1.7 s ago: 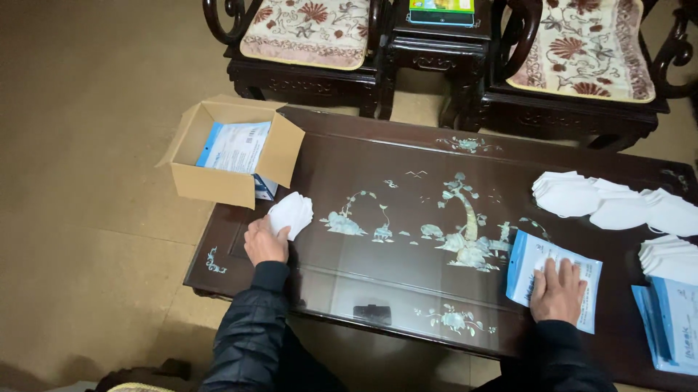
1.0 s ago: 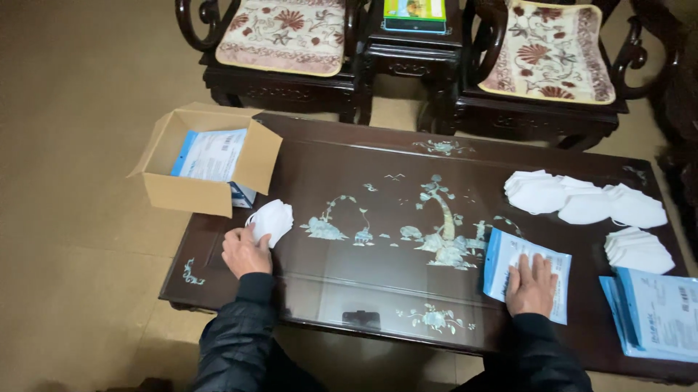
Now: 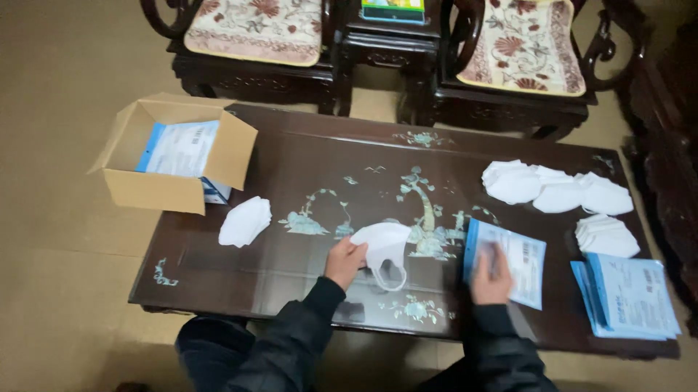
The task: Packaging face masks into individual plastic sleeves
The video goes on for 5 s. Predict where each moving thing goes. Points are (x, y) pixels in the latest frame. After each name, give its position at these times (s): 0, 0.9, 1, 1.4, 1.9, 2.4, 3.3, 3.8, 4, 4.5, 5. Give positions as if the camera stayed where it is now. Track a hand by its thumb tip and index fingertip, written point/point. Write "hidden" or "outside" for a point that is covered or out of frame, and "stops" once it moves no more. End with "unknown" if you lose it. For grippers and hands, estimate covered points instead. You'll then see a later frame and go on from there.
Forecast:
blue and white plastic mask sleeve: (505, 262) (505, 262) (505, 262) (505, 262) (505, 262) (503, 260) (410, 256) stops
white folded face mask: (382, 243) (381, 232) (382, 232) (384, 263) (379, 246) (385, 251) (377, 255) hidden hidden hidden hidden
left hand: (369, 244)/(366, 241) (379, 245)/(378, 246) (379, 250)/(378, 248) (379, 264)/(381, 248) (380, 240)/(375, 239) (387, 245)/(381, 242) (381, 244)/(379, 247) (407, 250)/(399, 250) (402, 257)/(393, 261) (394, 254)/(395, 256) (393, 255)/(394, 257)
right hand: (481, 255)/(496, 244) (388, 250)/(390, 250) (390, 249)/(391, 249) (396, 254)/(396, 247) (408, 242)/(412, 239) (463, 256)/(486, 250) (404, 258)/(413, 249) (409, 257)/(420, 235) stops

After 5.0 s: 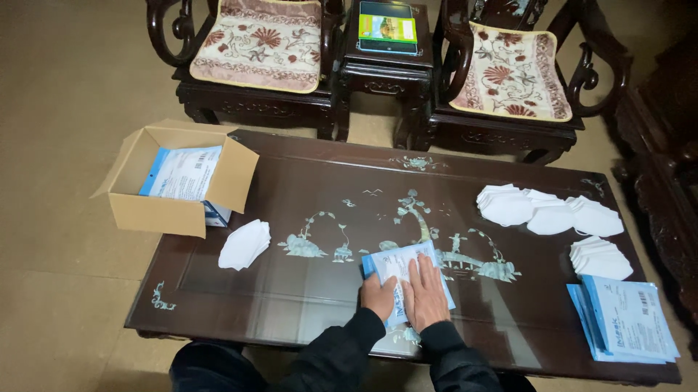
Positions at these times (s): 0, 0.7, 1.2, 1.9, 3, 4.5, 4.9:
blue and white plastic mask sleeve: (407, 283) (452, 275) (495, 281) stops
white folded face mask: (244, 245) (244, 245) (244, 245) (248, 243) (369, 268) (379, 284) (373, 270)
left hand: (392, 279)/(392, 281) (346, 272)/(344, 266) (305, 254)/(305, 250) (245, 257)/(223, 244) (362, 270)/(354, 266) (374, 289)/(372, 273) (374, 262)/(366, 260)
right hand: (405, 285)/(412, 260) (443, 274)/(454, 256) (490, 279)/(498, 265) (491, 279)/(498, 266) (486, 277)/(505, 265) (400, 266)/(390, 268) (388, 265)/(392, 261)

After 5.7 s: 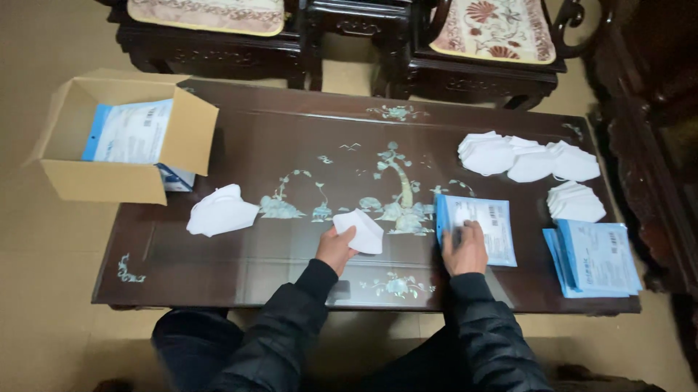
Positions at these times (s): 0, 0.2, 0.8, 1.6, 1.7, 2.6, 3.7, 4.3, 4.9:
blue and white plastic mask sleeve: (476, 230) (477, 230) (392, 237) (384, 239) (384, 240) (384, 240) (470, 233) stops
white folded face mask: (224, 213) (224, 213) (224, 213) (224, 213) (224, 213) (224, 213) (224, 213) (229, 211) (367, 223)
left hand: (356, 225)/(350, 222) (357, 226)/(352, 221) (364, 236)/(358, 236) (380, 237)/(369, 239) (379, 237)/(371, 239) (370, 237)/(371, 234) (316, 221)/(317, 217) (219, 225)/(204, 200) (354, 229)/(349, 224)
right hand: (443, 233)/(459, 230) (456, 230)/(460, 233) (371, 248)/(376, 252) (387, 241)/(396, 218) (385, 241)/(393, 218) (380, 245)/(387, 219) (465, 231)/(473, 215) stops

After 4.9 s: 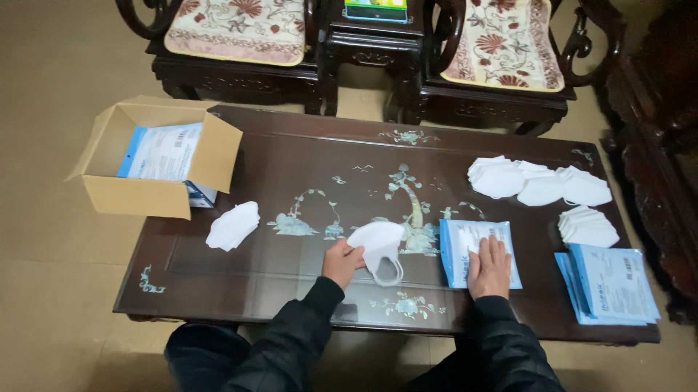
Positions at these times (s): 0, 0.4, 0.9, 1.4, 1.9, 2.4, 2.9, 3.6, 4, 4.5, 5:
blue and white plastic mask sleeve: (480, 254) (480, 254) (480, 254) (480, 254) (480, 254) (480, 254) (478, 253) (409, 252) (389, 255) stops
white folded face mask: (376, 241) (375, 239) (373, 232) (373, 234) (371, 259) (367, 248) (369, 251) (373, 251) hidden hidden hidden
left hand: (364, 247)/(359, 242) (361, 244)/(359, 239) (364, 245)/(362, 242) (365, 250)/(366, 249) (361, 244)/(359, 237) (366, 245)/(360, 243) (367, 247)/(364, 245) (373, 250)/(367, 248) (366, 237)/(370, 244) (391, 253)/(382, 253) (393, 246)/(370, 247)
right hand: (470, 253)/(483, 238) (470, 255)/(495, 242) (377, 247)/(378, 249) (378, 251)/(377, 253) (382, 254)/(384, 244) (413, 238)/(424, 232) (448, 258)/(459, 256) (393, 259)/(396, 263) (396, 256)/(407, 234) (393, 258)/(402, 234) (391, 259)/(399, 234)

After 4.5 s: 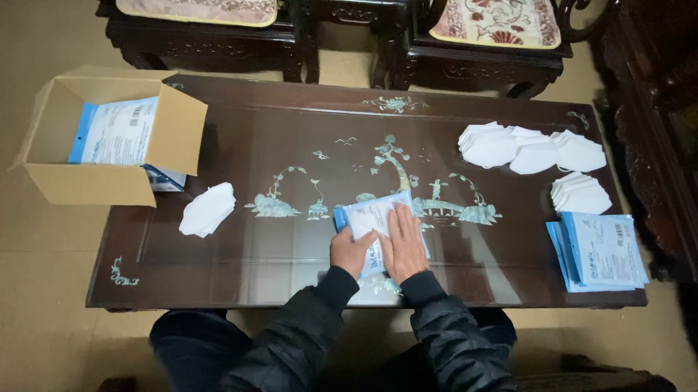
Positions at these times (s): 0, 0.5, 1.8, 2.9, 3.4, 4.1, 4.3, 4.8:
blue and white plastic mask sleeve: (381, 234) (380, 233) (472, 226) stops
white folded face mask: (207, 210) (207, 210) (207, 210) (352, 224) (357, 215) (358, 219) (359, 241) (352, 231)
left hand: (379, 231)/(370, 231) (380, 225)/(357, 226) (224, 212)/(223, 204) (339, 228)/(333, 227) (345, 231)/(344, 228) (352, 231)/(353, 230) (351, 238)/(351, 231) (352, 224)/(347, 221)
right hand: (381, 237)/(391, 211) (379, 238)/(387, 211) (471, 225)/(481, 208) (467, 227)/(492, 212) (417, 227)/(426, 216) (367, 232)/(366, 229) (370, 232)/(370, 221) (397, 217)/(406, 209)

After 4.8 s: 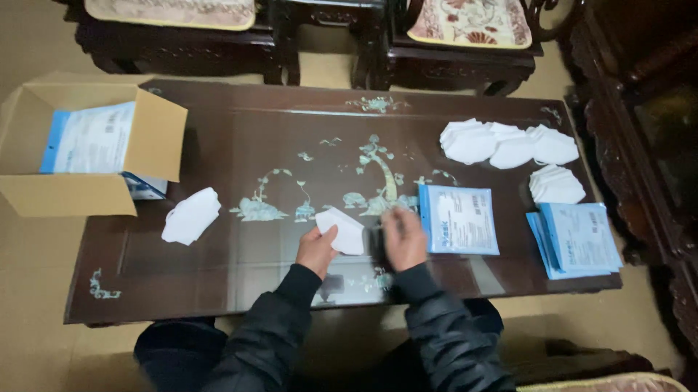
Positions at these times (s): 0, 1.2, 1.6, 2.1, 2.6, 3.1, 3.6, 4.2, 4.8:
blue and white plastic mask sleeve: (458, 220) (381, 230) (370, 234) (372, 231) (373, 231) (372, 233) (412, 223) (460, 219) (460, 219)
left hand: (342, 224)/(336, 221) (345, 231)/(345, 229) (355, 220)/(354, 221) (365, 230)/(356, 236) (360, 228)/(355, 230) (360, 232)/(351, 235) (301, 231)/(300, 224) (192, 221)/(181, 217) (191, 227)/(175, 214)
right hand: (386, 215)/(394, 207) (365, 238)/(368, 240) (373, 231)/(379, 208) (371, 233)/(378, 208) (370, 234)/(376, 209) (366, 236)/(373, 211) (405, 225)/(412, 206) (455, 217)/(460, 202) (451, 217)/(460, 202)

